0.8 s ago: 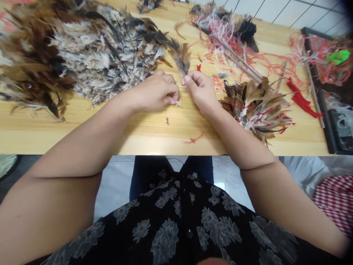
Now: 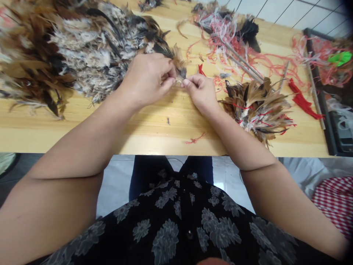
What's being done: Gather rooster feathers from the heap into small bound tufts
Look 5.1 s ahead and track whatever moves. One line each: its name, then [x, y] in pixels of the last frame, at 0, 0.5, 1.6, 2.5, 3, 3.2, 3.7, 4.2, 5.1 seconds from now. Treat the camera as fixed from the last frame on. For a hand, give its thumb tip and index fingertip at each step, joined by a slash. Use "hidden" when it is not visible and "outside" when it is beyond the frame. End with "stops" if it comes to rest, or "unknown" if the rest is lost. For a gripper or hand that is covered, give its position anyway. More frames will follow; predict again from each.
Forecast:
tuft of brown and black feathers: [179, 65] [179, 65] [177, 69] [177, 66] [184, 63] [184, 59] [180, 64] [169, 59] [185, 57]
left hand: [168, 86]/[170, 81] [166, 85]/[169, 81] [166, 89]/[170, 84] [169, 90]/[168, 89] [158, 74]/[161, 68] [168, 80]/[170, 78] [192, 84]/[175, 84] [182, 79]/[169, 78] [143, 73]/[133, 76]
right hand: [178, 77]/[178, 88] [174, 76]/[177, 89] [167, 80]/[177, 91] [163, 88]/[179, 95] [175, 79]/[179, 90] [172, 78]/[178, 90] [170, 85]/[173, 94] [165, 81]/[170, 87] [178, 74]/[182, 88]

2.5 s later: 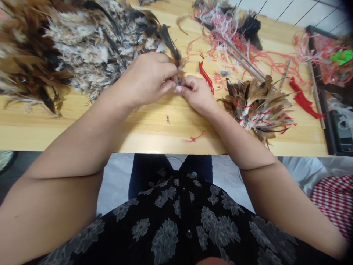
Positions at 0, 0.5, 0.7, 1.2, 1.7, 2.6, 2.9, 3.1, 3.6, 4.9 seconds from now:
tuft of brown and black feathers: [177, 63] [184, 60] [184, 56] [180, 61] [169, 56] [185, 54] [184, 54] [185, 55] [183, 59] [183, 63]
long dark feather: hidden hidden hidden hidden hidden hidden hidden hidden [163, 51] [172, 51]
small grey feather: hidden hidden hidden hidden hidden hidden hidden hidden [175, 87] [175, 95]
left hand: [169, 88]/[168, 87] [158, 71]/[161, 65] [168, 77]/[170, 76] [192, 82]/[175, 81] [182, 76]/[169, 75] [142, 70]/[132, 73] [141, 84]/[139, 82] [133, 81]/[132, 81] [167, 81]/[164, 79] [180, 86]/[171, 76]
right hand: [163, 86]/[179, 93] [175, 77]/[179, 88] [172, 76]/[178, 88] [170, 82]/[173, 92] [165, 78]/[170, 84] [178, 71]/[183, 86] [175, 72]/[181, 86] [174, 71]/[181, 85] [170, 73]/[178, 86] [169, 78]/[177, 87]

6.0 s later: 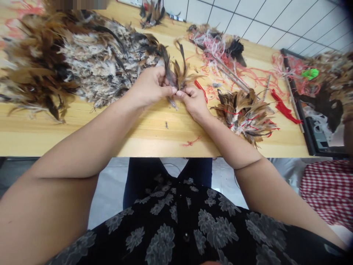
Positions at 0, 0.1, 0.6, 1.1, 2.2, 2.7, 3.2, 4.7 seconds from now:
tuft of brown and black feathers: [180, 74] [177, 75] [176, 74] [184, 71] [179, 80] [182, 70] [177, 69] [171, 69]
small grey feather: [173, 103] [173, 103] [173, 103] [173, 103] [174, 95] hidden hidden hidden
left hand: [177, 94]/[172, 85] [176, 95]/[171, 85] [176, 87]/[168, 85] [169, 101]/[172, 97] [167, 95]/[169, 94] [170, 76]/[168, 73] [178, 92]/[176, 93] [175, 85]/[171, 88]
right hand: [166, 89]/[174, 99] [166, 89]/[173, 99] [168, 90]/[176, 99] [170, 81]/[177, 93] [166, 91]/[176, 100] [172, 83]/[180, 95] [166, 90]/[176, 99] [163, 88]/[171, 96]

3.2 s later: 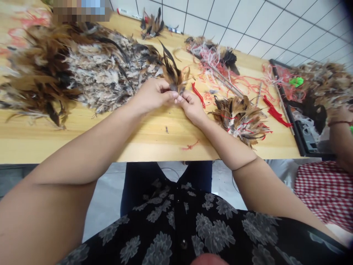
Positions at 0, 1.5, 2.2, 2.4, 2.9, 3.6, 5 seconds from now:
tuft of brown and black feathers: [176, 76] [170, 76] [166, 71] [171, 74] [174, 80] [177, 75] [179, 75]
left hand: [177, 97]/[175, 98] [175, 91]/[171, 94] [182, 89]/[168, 92] [182, 94]/[171, 94] [187, 100]/[174, 96] [157, 105]/[147, 98] unknown
right hand: [166, 96]/[175, 103] [163, 94]/[170, 101] [166, 92]/[168, 94] [163, 94]/[170, 98] [165, 93]/[174, 102] [172, 86]/[175, 99] [169, 88]/[177, 101]

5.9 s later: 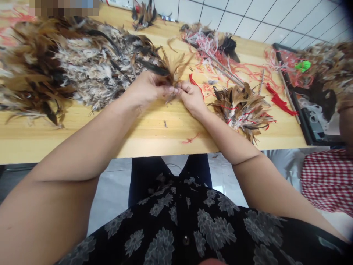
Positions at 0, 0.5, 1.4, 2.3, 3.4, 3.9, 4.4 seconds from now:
tuft of brown and black feathers: [171, 72] [158, 60] [160, 62] [176, 59] [141, 61] [164, 74] [168, 76]
left hand: [183, 91]/[172, 88] [177, 73]/[163, 78] [177, 74]/[164, 79] [184, 81]/[176, 83] [157, 73]/[150, 85] [179, 87]/[166, 94] [184, 93]/[170, 96]
right hand: [160, 87]/[175, 94] [163, 85]/[174, 87] [162, 79]/[173, 90] [218, 88]/[220, 78] [184, 87]/[179, 87] [158, 92]/[166, 101] [165, 93]/[173, 103]

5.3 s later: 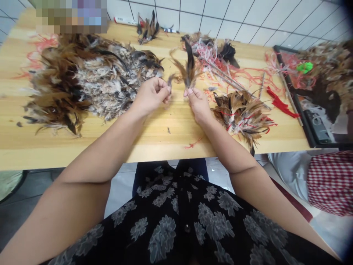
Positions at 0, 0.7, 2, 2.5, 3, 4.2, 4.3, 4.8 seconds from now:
tuft of brown and black feathers: [188, 72] [177, 80] [174, 81] [168, 85] [168, 86] [180, 72] [175, 76] [160, 74]
left hand: [175, 87]/[164, 91] [183, 88]/[167, 93] [183, 97]/[169, 100] [183, 98]/[168, 104] [181, 101]/[169, 100] [193, 88]/[185, 85] [192, 92]/[181, 91] [176, 77]/[166, 83]
right hand: [182, 84]/[183, 97] [170, 93]/[177, 105] [171, 98]/[168, 107] [165, 102]/[166, 109] [159, 100]/[172, 107] [178, 85]/[185, 98] [173, 91]/[180, 101] [178, 92]/[177, 96]

